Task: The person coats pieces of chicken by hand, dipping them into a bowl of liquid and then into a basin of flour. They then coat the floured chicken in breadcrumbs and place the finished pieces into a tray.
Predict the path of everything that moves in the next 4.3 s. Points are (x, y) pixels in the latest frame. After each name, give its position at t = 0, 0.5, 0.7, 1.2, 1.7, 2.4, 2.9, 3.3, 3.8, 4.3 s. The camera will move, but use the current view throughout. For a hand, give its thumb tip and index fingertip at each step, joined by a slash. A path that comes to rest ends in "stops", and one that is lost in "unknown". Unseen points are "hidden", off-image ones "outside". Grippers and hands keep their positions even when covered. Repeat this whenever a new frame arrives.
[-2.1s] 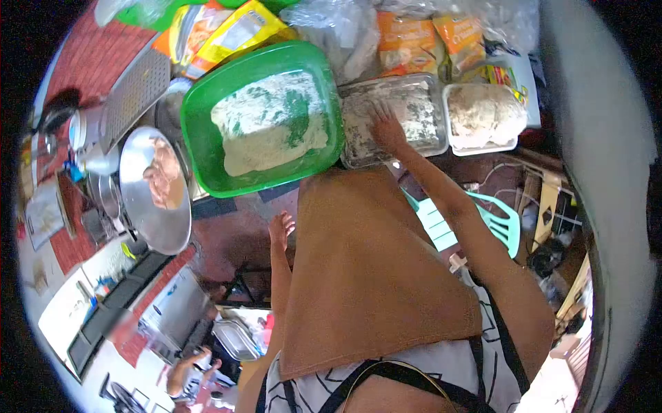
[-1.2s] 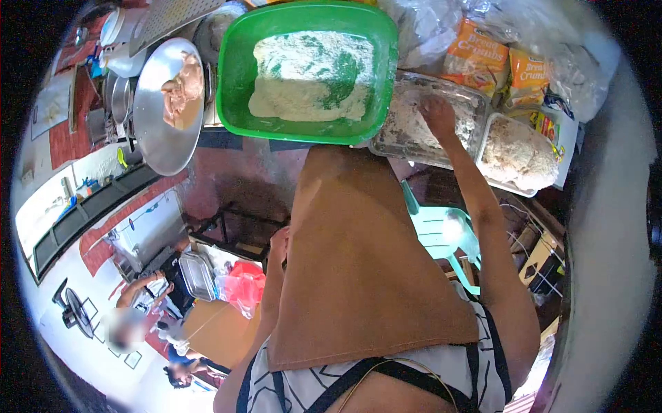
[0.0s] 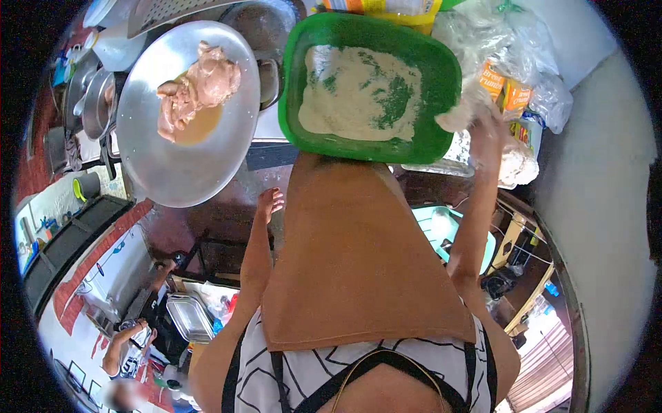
flour-coated chicken piece: (462, 110) (337, 104) (340, 105) (324, 103) (335, 91) (340, 85) (323, 72) (336, 93) (315, 108) (350, 87)
left hand: (274, 191)/(279, 189) (272, 193)/(278, 191) (272, 192)/(277, 190) (270, 186)/(275, 185) (276, 182)/(281, 182) (279, 207)/(284, 205) (262, 202)/(266, 200) (250, 190)/(256, 190) (255, 193)/(261, 191) (257, 193)/(262, 191)
right hand: (476, 112)/(476, 100) (342, 128)/(341, 117) (371, 121)/(372, 108) (329, 121)/(340, 98) (330, 110)/(321, 89) (352, 91)/(348, 80) (323, 71)/(327, 60) (343, 136)/(345, 123) (314, 111)/(315, 92) (375, 112)/(382, 92)

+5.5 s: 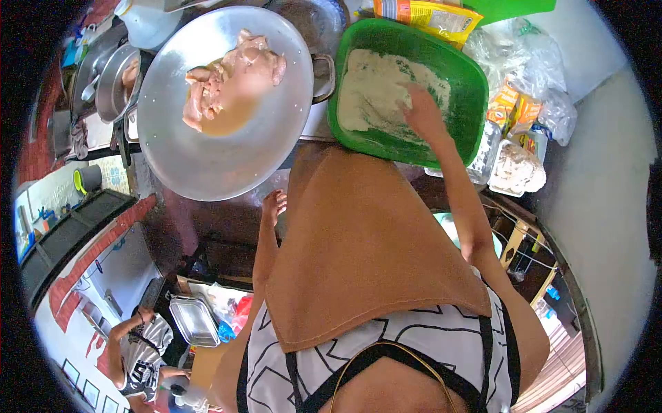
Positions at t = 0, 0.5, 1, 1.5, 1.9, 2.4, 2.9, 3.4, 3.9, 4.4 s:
left hand: (276, 190)/(281, 188) (267, 178)/(270, 178) (263, 182)/(266, 182) (268, 186)/(272, 185) (271, 187)/(274, 185) (272, 186)/(276, 184) (274, 181)/(278, 181) (276, 188)/(280, 188) stops
right hand: (397, 103)/(403, 83) (359, 89)/(377, 62) (372, 66)/(372, 56) (381, 104)/(381, 84) (370, 98)/(368, 80) (377, 74)/(387, 60) (372, 55)/(372, 46) (402, 90)/(395, 79) (359, 113)/(351, 94) (396, 71)/(396, 63)

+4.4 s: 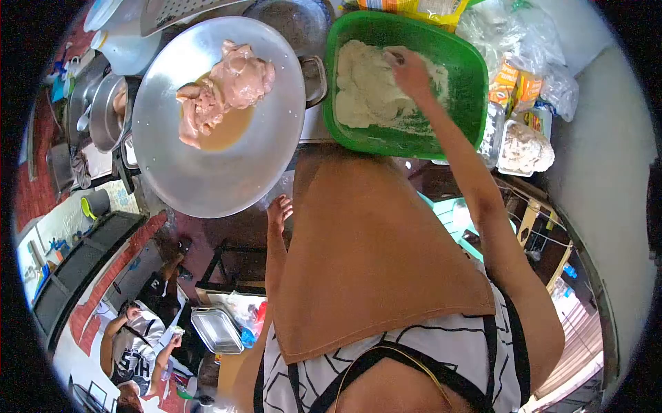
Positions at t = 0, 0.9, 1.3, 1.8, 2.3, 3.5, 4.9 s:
left hand: (280, 196)/(284, 194) (278, 193)/(281, 191) (281, 197)/(287, 196) (273, 198)/(278, 196) (271, 200)/(279, 201) (259, 218)/(268, 219) (268, 222)/(279, 224)
right hand: (389, 63)/(389, 54) (385, 57)/(393, 54) (380, 64)/(393, 62) (392, 59)/(399, 60) (398, 68)/(402, 69) (369, 48)/(387, 46) (399, 60)/(420, 73)

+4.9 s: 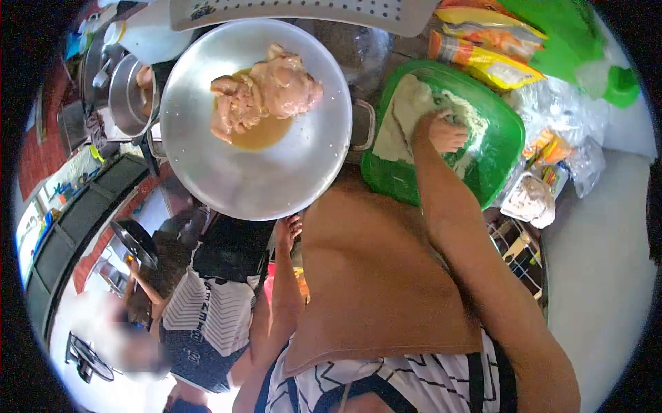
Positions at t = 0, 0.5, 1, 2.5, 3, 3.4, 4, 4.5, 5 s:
flour-coated chicken piece: (422, 122) (420, 115) (416, 115) (416, 108) (411, 111) (417, 107) (404, 135) (407, 135) (417, 127)
left hand: (284, 211)/(293, 213) (272, 203)/(283, 205) (282, 205)/(286, 203) (274, 212)/(282, 210) (273, 209)/(280, 204) (276, 215)/(284, 210) (280, 216)/(286, 212) (290, 223)/(295, 219) (292, 215)/(296, 212)
right hand: (447, 107)/(462, 125) (439, 117)/(454, 128) (438, 115)/(458, 129) (413, 91)/(443, 93) (405, 124)/(417, 103) (423, 108)/(427, 93) (415, 152)/(417, 140) (389, 157)/(397, 141) (412, 129)/(417, 117)

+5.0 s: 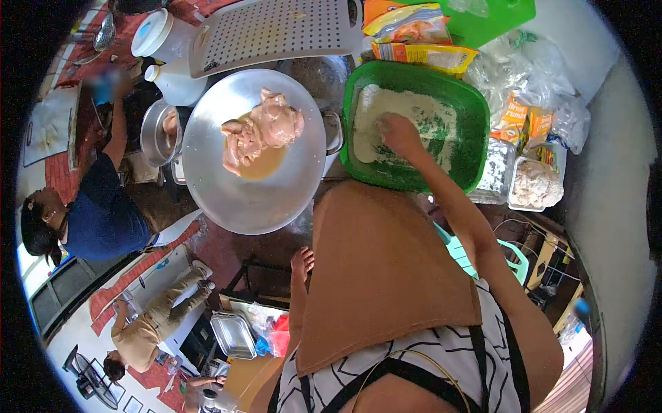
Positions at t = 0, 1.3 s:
right hand: (379, 129)/(382, 120) (391, 116)/(384, 109)

